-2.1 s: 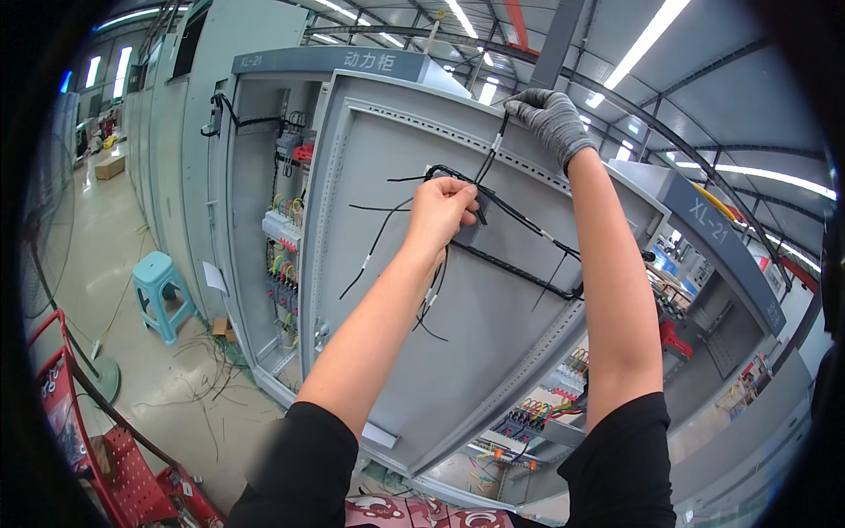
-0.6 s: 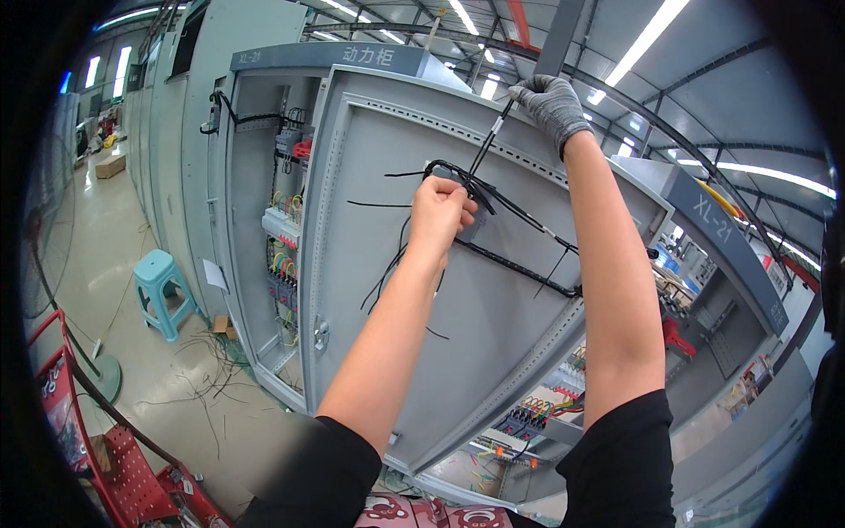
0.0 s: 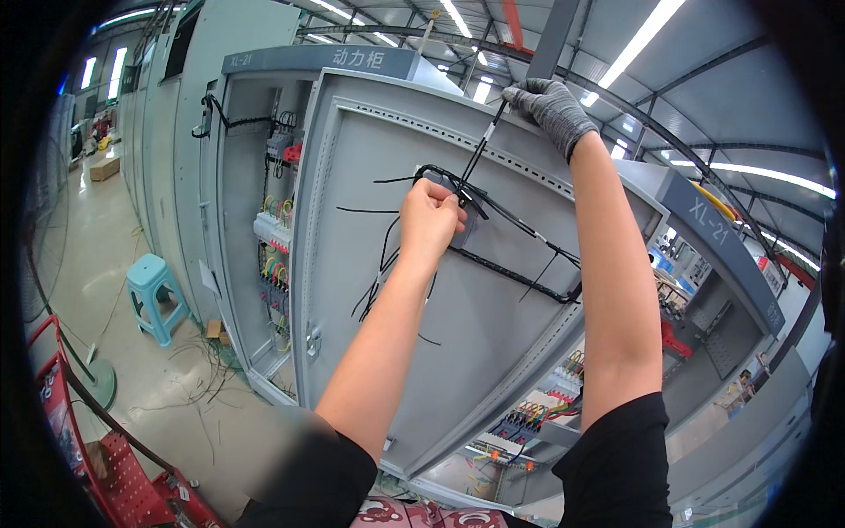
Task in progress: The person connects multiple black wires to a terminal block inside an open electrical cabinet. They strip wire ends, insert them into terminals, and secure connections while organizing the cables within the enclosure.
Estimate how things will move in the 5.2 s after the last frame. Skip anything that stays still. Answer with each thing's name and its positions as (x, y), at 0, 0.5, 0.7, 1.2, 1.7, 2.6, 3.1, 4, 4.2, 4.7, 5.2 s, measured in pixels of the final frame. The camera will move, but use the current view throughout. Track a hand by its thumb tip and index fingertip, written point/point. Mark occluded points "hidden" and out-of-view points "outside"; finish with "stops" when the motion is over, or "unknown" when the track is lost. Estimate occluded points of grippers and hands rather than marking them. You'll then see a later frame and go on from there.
black wire with white sleeves: (463, 180) (459, 186) (444, 222) (478, 259) (491, 293) (463, 331) (438, 374) (364, 222) (369, 185) (386, 185) (443, 212)
black wire with white sleeves: (467, 176) (464, 182) (448, 219) (487, 252) (488, 282) (418, 311) (401, 340) (349, 450) (321, 455) (340, 483) (340, 483)
left hand: (452, 198)/(450, 200) (452, 207)/(448, 207) (441, 230)/(437, 229) (466, 265)/(469, 254) (484, 298)/(486, 295) (469, 337)/(464, 328) (439, 383)/(438, 375) (374, 230)/(372, 217) (372, 192)/(373, 179) (390, 190)/(388, 181) (436, 213)/(437, 208)
right hand: (503, 91)/(506, 96) (490, 138)/(482, 129) (466, 229)/(455, 211) (509, 273)/(503, 259) (502, 297)/(505, 291) (498, 342)/(482, 336) (447, 383)/(439, 375) outside (388, 450)/(364, 423) (430, 298)/(416, 295) (555, 233)/(534, 227)

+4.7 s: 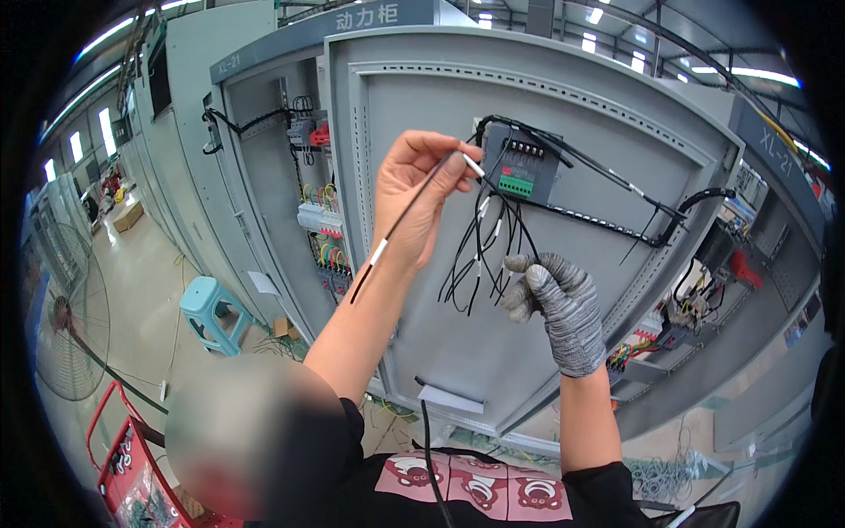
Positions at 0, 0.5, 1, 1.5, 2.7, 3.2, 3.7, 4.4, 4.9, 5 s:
black wire with white sleeves: (453, 150) (522, 168) (543, 147) (511, 127) (525, 135) stops
bundle of black labelled wires: (570, 150) (570, 150) (548, 143) (525, 129) (541, 126) stops
left hand: (460, 155)/(453, 144) (515, 171)/(513, 164) (542, 153)/(540, 149) (489, 115)/(494, 114) (526, 124)/(527, 118) (526, 128)/(531, 122) (516, 123)/(531, 117) (525, 126)/(528, 121) (528, 128)/(533, 125) (527, 129)/(534, 126)
right hand: (526, 268)/(507, 265) (648, 178)/(621, 170) (561, 151)/(561, 142) (546, 138)/(550, 129) (539, 127)/(546, 117) (545, 130)/(546, 113) (545, 129)/(546, 116) (549, 153)/(560, 144) (548, 141)/(550, 125) (548, 131)/(542, 112)

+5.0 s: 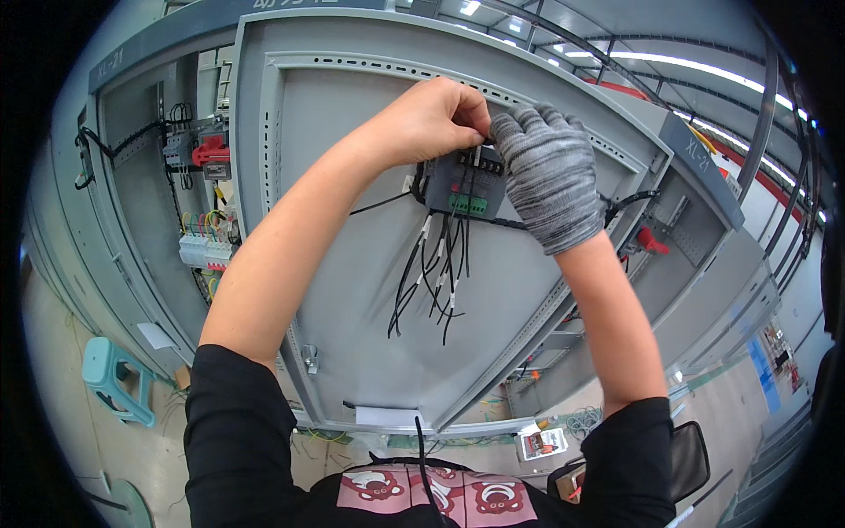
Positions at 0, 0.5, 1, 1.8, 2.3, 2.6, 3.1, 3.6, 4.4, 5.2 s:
black wire with white sleeves: (479, 145) (475, 154) (475, 152) (464, 148) (474, 152) (473, 150) (473, 152) (477, 161) (468, 164) (471, 166)
bundle of black labelled wires: (491, 141) (498, 144) (512, 150) (527, 156) (527, 158) (518, 154) (509, 148) (502, 146) (523, 153) (528, 154)
right hand: (506, 145)/(502, 125) (501, 130)/(501, 118) (526, 146)/(515, 137) (633, 209)/(634, 199) (587, 182)/(587, 164) (546, 167)/(547, 152) (534, 144)/(528, 137) (504, 167)/(503, 152) (635, 301)/(645, 261) (715, 401)/(724, 383)

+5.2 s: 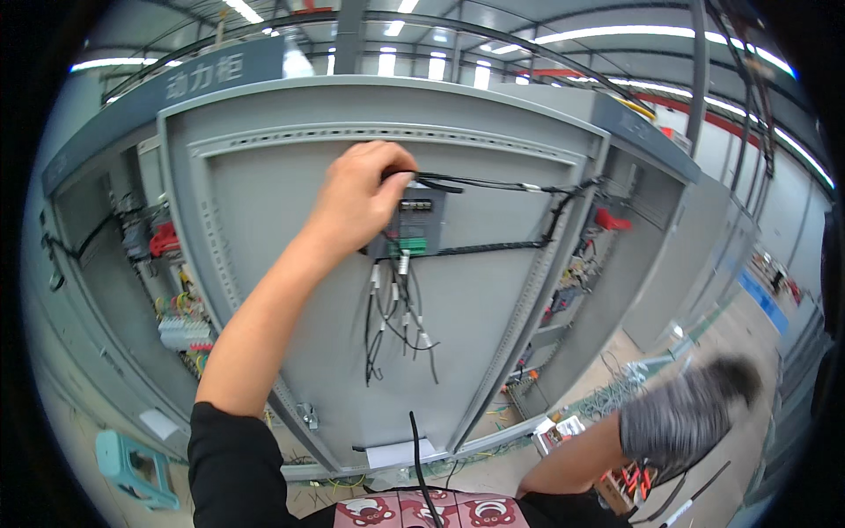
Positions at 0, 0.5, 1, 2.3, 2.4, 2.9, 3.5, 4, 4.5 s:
black wire with white sleeves: (399, 209) (404, 190) (392, 188) stops
right hand: (700, 369)/(706, 348) (408, 212)/(422, 194) (478, 257)/(480, 237) (544, 204)/(550, 188) (551, 207)/(557, 185) (560, 211)/(553, 195) (564, 203)/(562, 203) (579, 283)/(579, 254) (556, 209)/(551, 202)

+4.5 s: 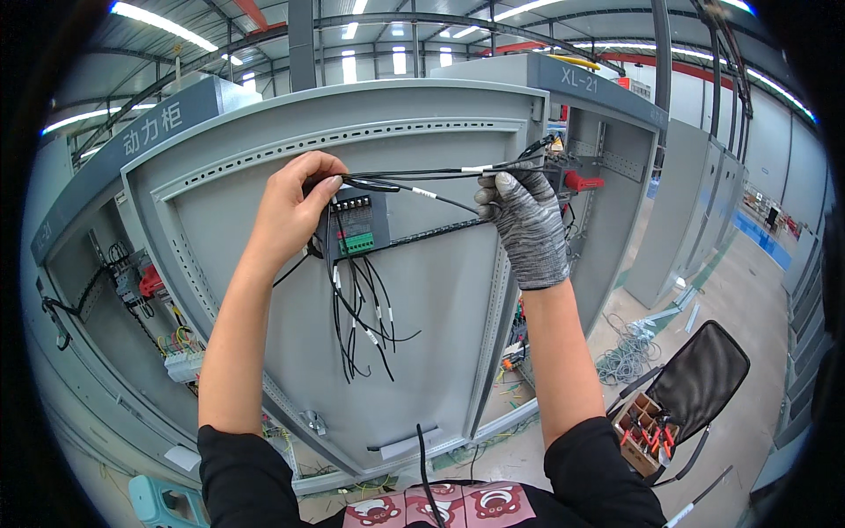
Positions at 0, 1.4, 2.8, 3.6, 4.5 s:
bundle of black labelled wires: (396, 174) (394, 171) (388, 173) (386, 178) (375, 184)
right hand: (500, 179)/(495, 172) (481, 176)/(478, 158) (427, 205)/(420, 183) (407, 193)/(384, 171) (427, 176)/(405, 171)

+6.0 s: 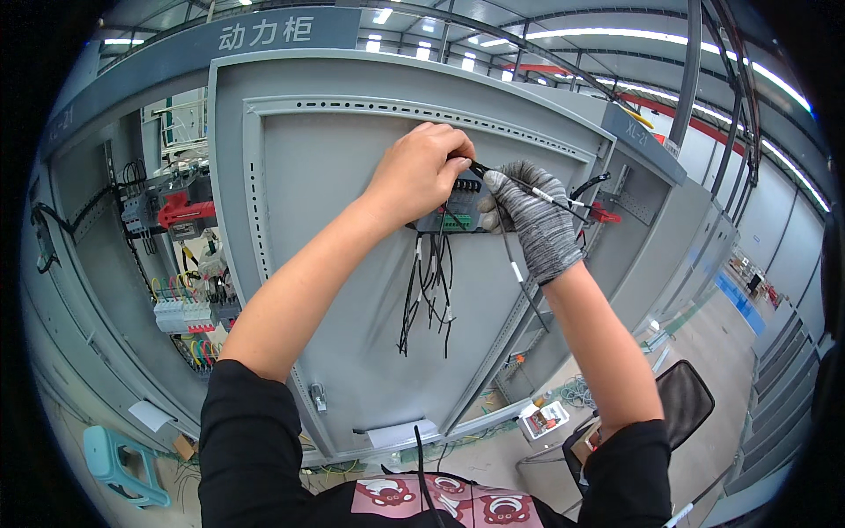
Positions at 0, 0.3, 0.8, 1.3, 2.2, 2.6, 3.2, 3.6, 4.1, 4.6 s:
bundle of black labelled wires: (491, 174) (499, 176) (499, 174) (496, 175) (495, 171) (490, 170) (496, 171) (494, 154) (492, 170) (484, 163)
right hand: (487, 178)/(485, 180) (481, 190)/(476, 176) (443, 201)/(459, 167) (520, 234)/(521, 216) (482, 181)/(487, 174) (455, 177)/(456, 174) (471, 191)/(474, 180) (484, 172)/(490, 156) (475, 181)/(480, 175) (489, 165)/(488, 145)

